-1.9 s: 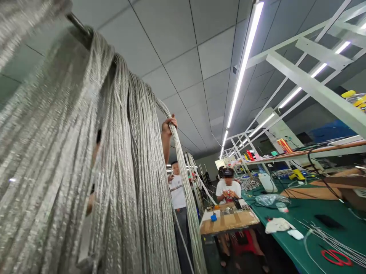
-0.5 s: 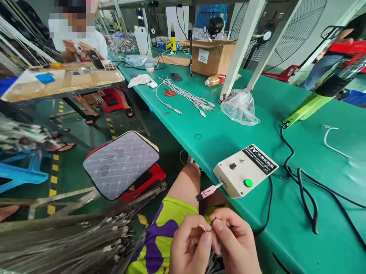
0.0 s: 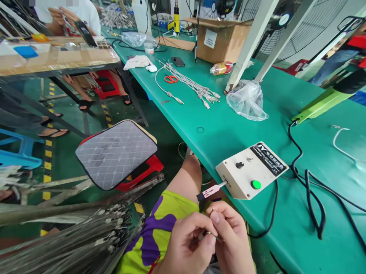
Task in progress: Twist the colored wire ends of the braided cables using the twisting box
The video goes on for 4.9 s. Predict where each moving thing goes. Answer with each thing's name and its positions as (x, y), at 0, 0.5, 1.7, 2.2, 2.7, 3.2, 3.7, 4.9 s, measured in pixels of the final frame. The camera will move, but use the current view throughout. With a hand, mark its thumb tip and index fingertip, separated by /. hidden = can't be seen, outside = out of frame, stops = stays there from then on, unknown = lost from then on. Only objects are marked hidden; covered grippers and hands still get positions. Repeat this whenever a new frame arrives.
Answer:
braided silver cable with colored wire ends: (207, 234) (193, 219) (186, 205) (186, 209) (184, 229) (193, 231) (182, 213) (186, 209)
left hand: (210, 234)/(212, 241) (197, 218)/(199, 222) (190, 201)/(192, 208) (190, 204)/(192, 211) (191, 223)/(191, 225) (198, 235)/(200, 236) (188, 209)/(189, 211) (190, 205)/(191, 208)
right hand: (211, 212)/(209, 215) (198, 218)/(199, 215) (215, 188)/(204, 187) unknown

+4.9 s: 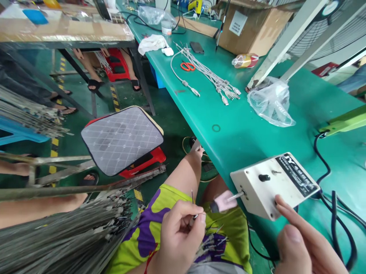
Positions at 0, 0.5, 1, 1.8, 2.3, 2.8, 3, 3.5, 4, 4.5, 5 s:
braided silver cable with colored wire ends: (196, 216) (193, 241) (208, 234) (196, 217) (194, 219) (197, 246) (201, 247) (193, 222) (196, 213) (196, 212) (194, 218)
left hand: (200, 212)/(202, 216) (202, 234)/(203, 239) (210, 248)/(211, 254) (203, 207)/(204, 212) (200, 212)/(203, 215) (205, 235)/(206, 239) (196, 268)/(211, 250) (195, 219)/(196, 223) (204, 208)/(204, 217) (207, 206)/(207, 219) (195, 217)/(201, 215)

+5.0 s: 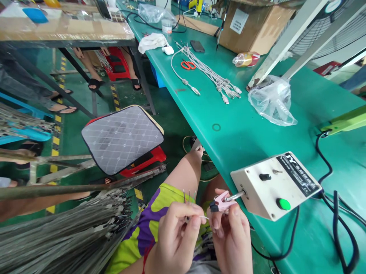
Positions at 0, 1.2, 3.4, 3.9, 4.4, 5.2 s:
braided silver cable with colored wire ends: (193, 218) (194, 215) (183, 230) (130, 254) hidden hidden
left hand: (195, 217)/(201, 215) (198, 214)/(203, 212) (165, 181)/(179, 175) (210, 202)/(216, 189) unknown
right hand: (232, 201)/(216, 212) (236, 200)/(222, 188) (184, 257)/(165, 258) (173, 219)/(156, 202) (201, 239)/(188, 234) (203, 231)/(201, 228)

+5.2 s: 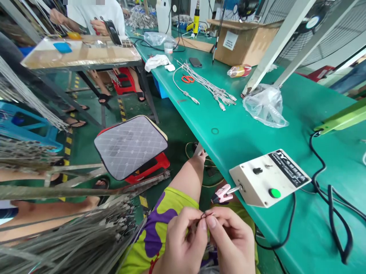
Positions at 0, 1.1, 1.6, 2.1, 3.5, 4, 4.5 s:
braided silver cable with colored wire ends: (204, 219) (199, 206) (197, 211) (202, 228) (199, 208) (199, 209) (205, 226)
left hand: (202, 220)/(205, 227) (203, 202)/(202, 206) (201, 206)/(202, 213) (202, 224)/(203, 225) (203, 203)/(205, 208) (201, 204)/(203, 210) (207, 224)/(208, 228)
right hand: (205, 219)/(204, 217) (230, 191)/(217, 184) unknown

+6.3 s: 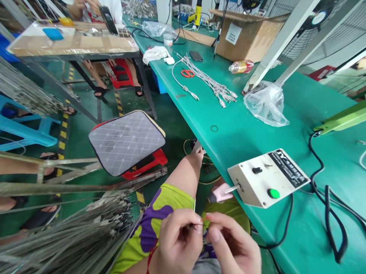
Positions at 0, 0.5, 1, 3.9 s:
braided silver cable with colored wire ends: (199, 227) (201, 226) (192, 215) (201, 242)
left hand: (195, 220)/(198, 222) (201, 223)/(206, 231) (197, 217)/(199, 221) unknown

